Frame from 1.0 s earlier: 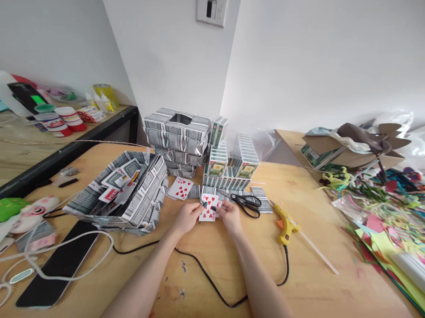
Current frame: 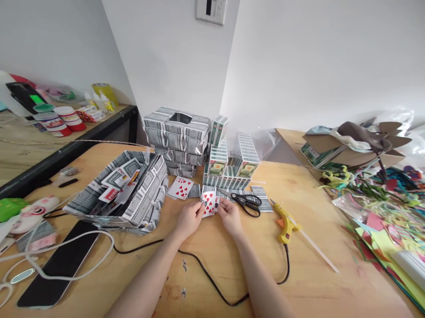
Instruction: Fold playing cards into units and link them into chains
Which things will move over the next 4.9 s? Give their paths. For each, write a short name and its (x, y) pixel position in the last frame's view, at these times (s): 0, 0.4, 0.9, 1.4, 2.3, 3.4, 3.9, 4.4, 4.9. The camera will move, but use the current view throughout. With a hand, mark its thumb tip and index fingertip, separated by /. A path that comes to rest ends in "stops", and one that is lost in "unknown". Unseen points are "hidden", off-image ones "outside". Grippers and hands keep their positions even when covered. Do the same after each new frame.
left hand: (203, 207)/(200, 216) (208, 210)/(207, 217) (208, 210)/(207, 217) (206, 208)/(205, 215) (208, 211)/(214, 206) (208, 204)/(204, 214) (205, 205)/(199, 216) (199, 199)/(197, 209) (198, 202)/(194, 210)
right hand: (215, 205)/(212, 201) (215, 205)/(213, 202) (216, 206)/(214, 202) (217, 204)/(214, 202) (219, 202)/(216, 199) (219, 199)/(211, 203) (216, 200)/(215, 213) (211, 204)/(199, 211) (209, 207)/(204, 224)

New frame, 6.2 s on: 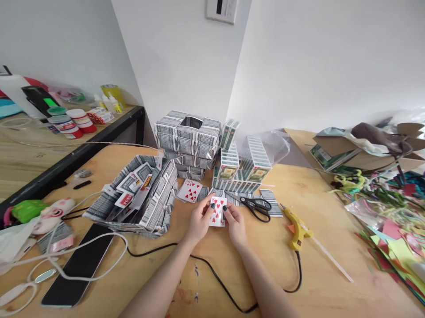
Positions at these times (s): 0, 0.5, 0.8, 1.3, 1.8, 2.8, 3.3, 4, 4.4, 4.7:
red heart playing cards: (217, 211) (217, 213) (218, 213) (218, 212) (218, 213) (219, 216) (217, 219) (216, 221) (216, 225) (214, 224)
left hand: (213, 208)/(214, 195) (211, 209)/(214, 198) (211, 208)/(214, 195) (211, 208)/(213, 193) (211, 207)/(213, 200) (213, 210)/(215, 210) (210, 211)/(213, 211) (208, 211)/(212, 212) (212, 215)/(214, 219) (209, 214)/(215, 216)
right hand: (224, 210)/(221, 206) (224, 209)/(221, 206) (224, 209)/(221, 201) (223, 210)/(221, 199) (224, 209)/(221, 202) (226, 210)/(223, 208) (225, 212)/(222, 211) (224, 213)/(221, 211) (220, 210)/(222, 219) (220, 210)/(219, 218)

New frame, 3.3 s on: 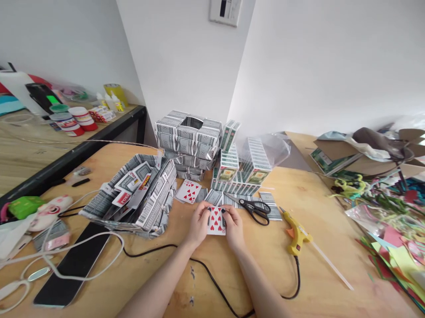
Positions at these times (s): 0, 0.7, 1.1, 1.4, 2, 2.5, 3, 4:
right hand: (224, 213)/(220, 212) (223, 215)/(220, 212) (219, 211)/(220, 221) (218, 212)/(218, 220) (219, 212)/(215, 214) (218, 210)/(216, 215) (218, 212)/(217, 216) (220, 219)/(210, 213)

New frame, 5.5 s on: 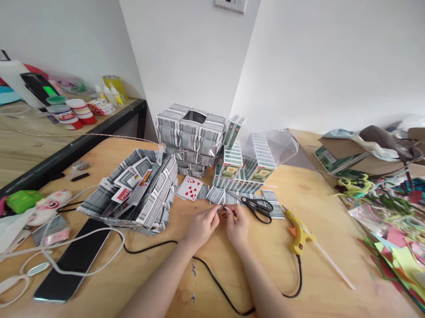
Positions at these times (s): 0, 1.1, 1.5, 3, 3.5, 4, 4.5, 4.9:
red heart playing cards: (222, 210) (216, 208) (218, 210) (213, 214) (213, 216) (214, 216) (214, 218) (214, 221)
left hand: (215, 216)/(223, 206) (213, 206)/(210, 209) (213, 207)/(212, 207) (207, 209)/(211, 208) (207, 210)/(210, 210) (208, 210)/(211, 210) (207, 210)/(209, 212) (208, 213)/(212, 215)
right hand: (229, 209)/(225, 212) (228, 207)/(227, 211) (228, 206)/(225, 206) (220, 210)/(221, 207) (220, 211)/(221, 211) (219, 210)/(222, 211) (219, 213)/(221, 212) (218, 211)/(214, 219)

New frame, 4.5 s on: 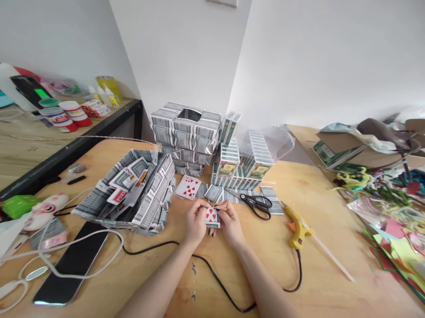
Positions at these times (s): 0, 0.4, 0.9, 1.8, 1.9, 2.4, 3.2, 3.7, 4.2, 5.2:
red heart playing cards: (212, 216) (213, 220) (213, 213) (214, 215) (213, 214) (213, 213) (212, 210) (211, 210) (212, 214) (214, 206)
left hand: (206, 209)/(208, 210) (207, 212)/(210, 213) (210, 204)/(210, 202) (210, 202)/(215, 205) (210, 201)/(215, 203) (212, 201)/(217, 198) (212, 203)/(215, 201) (216, 205)/(216, 201) (211, 203)/(213, 204) (208, 203)/(208, 192)
right hand: (218, 211)/(220, 210) (217, 210)/(212, 218) (219, 207)/(214, 211) (220, 210)/(212, 212) (220, 212)/(212, 212) (223, 211)/(213, 211) (219, 213)/(211, 214) (217, 209)/(209, 212) (213, 211)/(213, 212) (220, 207)/(216, 208)

